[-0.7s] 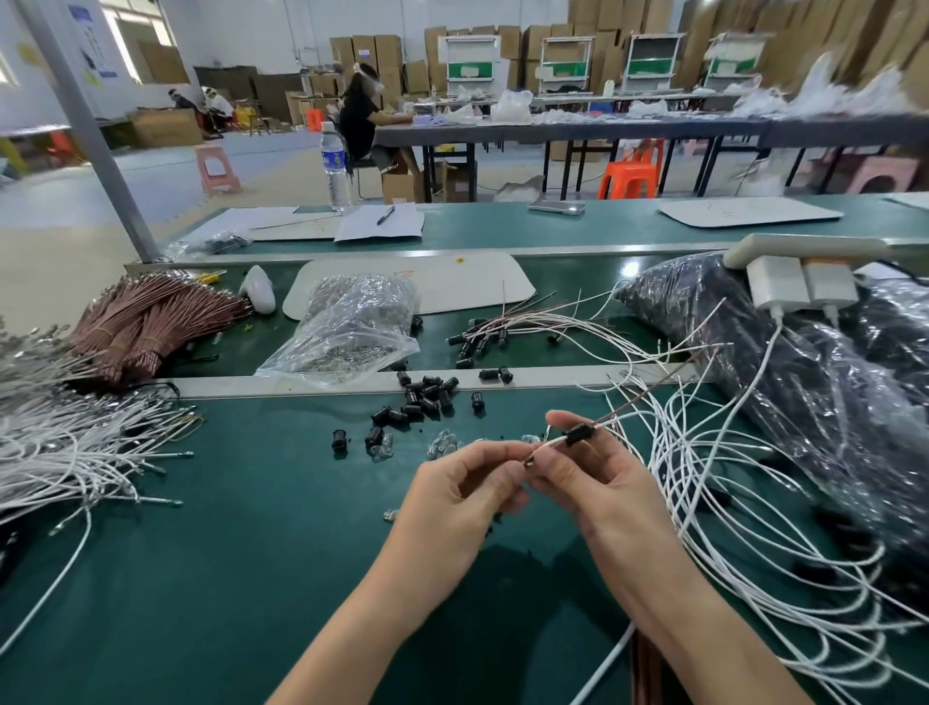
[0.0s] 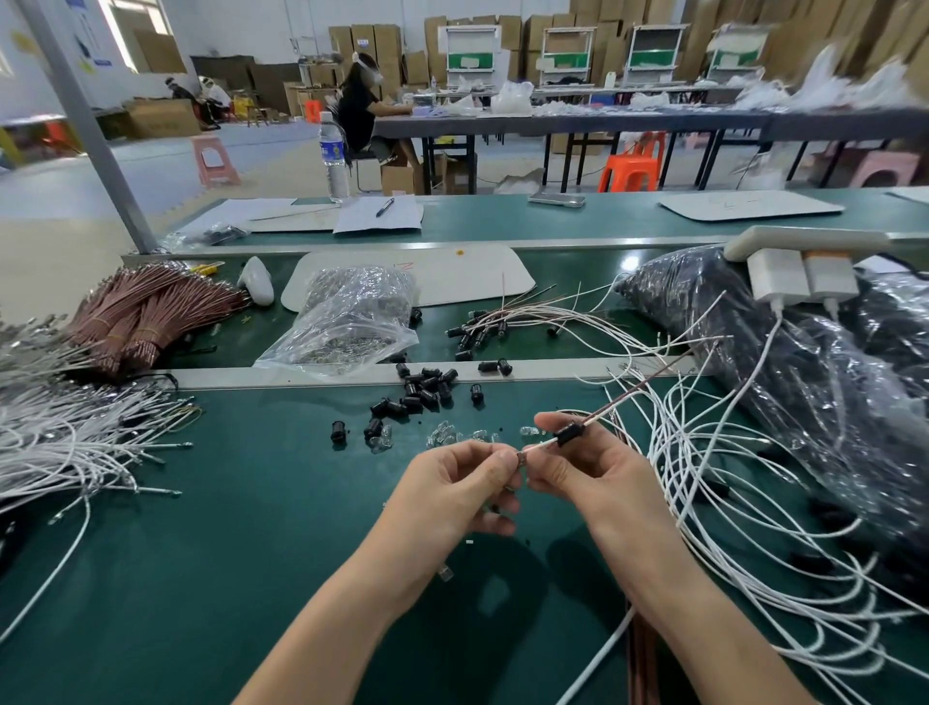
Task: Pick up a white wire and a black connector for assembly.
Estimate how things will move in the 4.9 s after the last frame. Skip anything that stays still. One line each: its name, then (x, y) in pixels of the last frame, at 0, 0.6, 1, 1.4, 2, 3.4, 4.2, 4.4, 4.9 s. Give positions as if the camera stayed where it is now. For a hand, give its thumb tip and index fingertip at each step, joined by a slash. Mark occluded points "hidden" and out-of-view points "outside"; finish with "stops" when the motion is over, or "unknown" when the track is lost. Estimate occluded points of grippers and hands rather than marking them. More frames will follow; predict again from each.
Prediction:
black connector housing: (569, 432) (562, 428) (577, 426) (595, 420) (591, 424) (576, 432) (572, 434) (571, 434) (553, 432)
white wire: (610, 395) (600, 390) (607, 388) (622, 388) (619, 392) (605, 398) (597, 398) (595, 398) (581, 390)
thin brown wire: (630, 394) (613, 380) (618, 377) (631, 376) (628, 380) (610, 400) (605, 405) (605, 405) (592, 395)
small clear plastic insert: (377, 443) (377, 443) (377, 443) hidden hidden (526, 453) (519, 461) stops
left hand: (509, 454)/(522, 467) (511, 460)/(520, 473) (497, 448)/(506, 448) (388, 441)/(387, 433) (387, 435)/(383, 422) (528, 461)/(529, 456) (526, 468)/(526, 449) (519, 471)/(518, 461) (520, 467)/(517, 463)
right hand: (529, 455)/(530, 421) (527, 451)/(533, 417) (535, 442)/(524, 434) (563, 438)/(548, 435) (564, 439)/(549, 434) (541, 445)/(528, 445) (535, 452)/(520, 451) (532, 453)/(513, 453) (564, 431)/(544, 433)

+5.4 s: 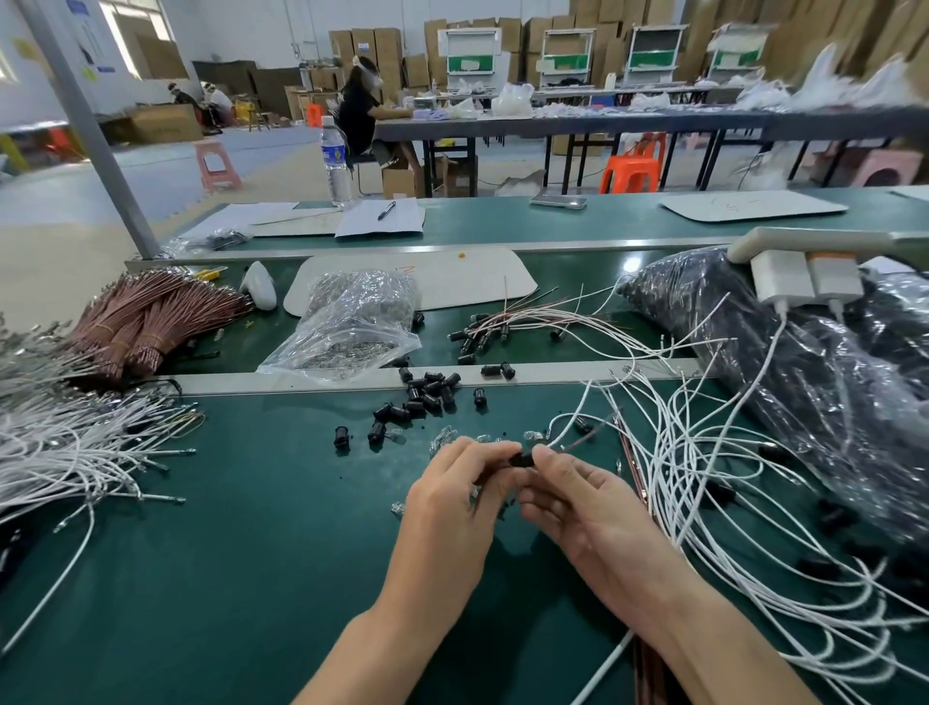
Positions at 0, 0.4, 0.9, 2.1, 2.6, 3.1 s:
black connector housing: (523, 459) (505, 464) hidden (485, 465) (513, 466) (515, 464)
white wire: (576, 411) (594, 411) (606, 417) (601, 434) (595, 422) (594, 423)
thin brown wire: (584, 439) (600, 446) (596, 449) (598, 461) (603, 457) (604, 466)
left hand: (514, 471)/(524, 450) (530, 473)/(524, 443) (510, 454)/(520, 470) (501, 453)/(478, 487) (518, 474)/(513, 486) (500, 455)/(498, 457)

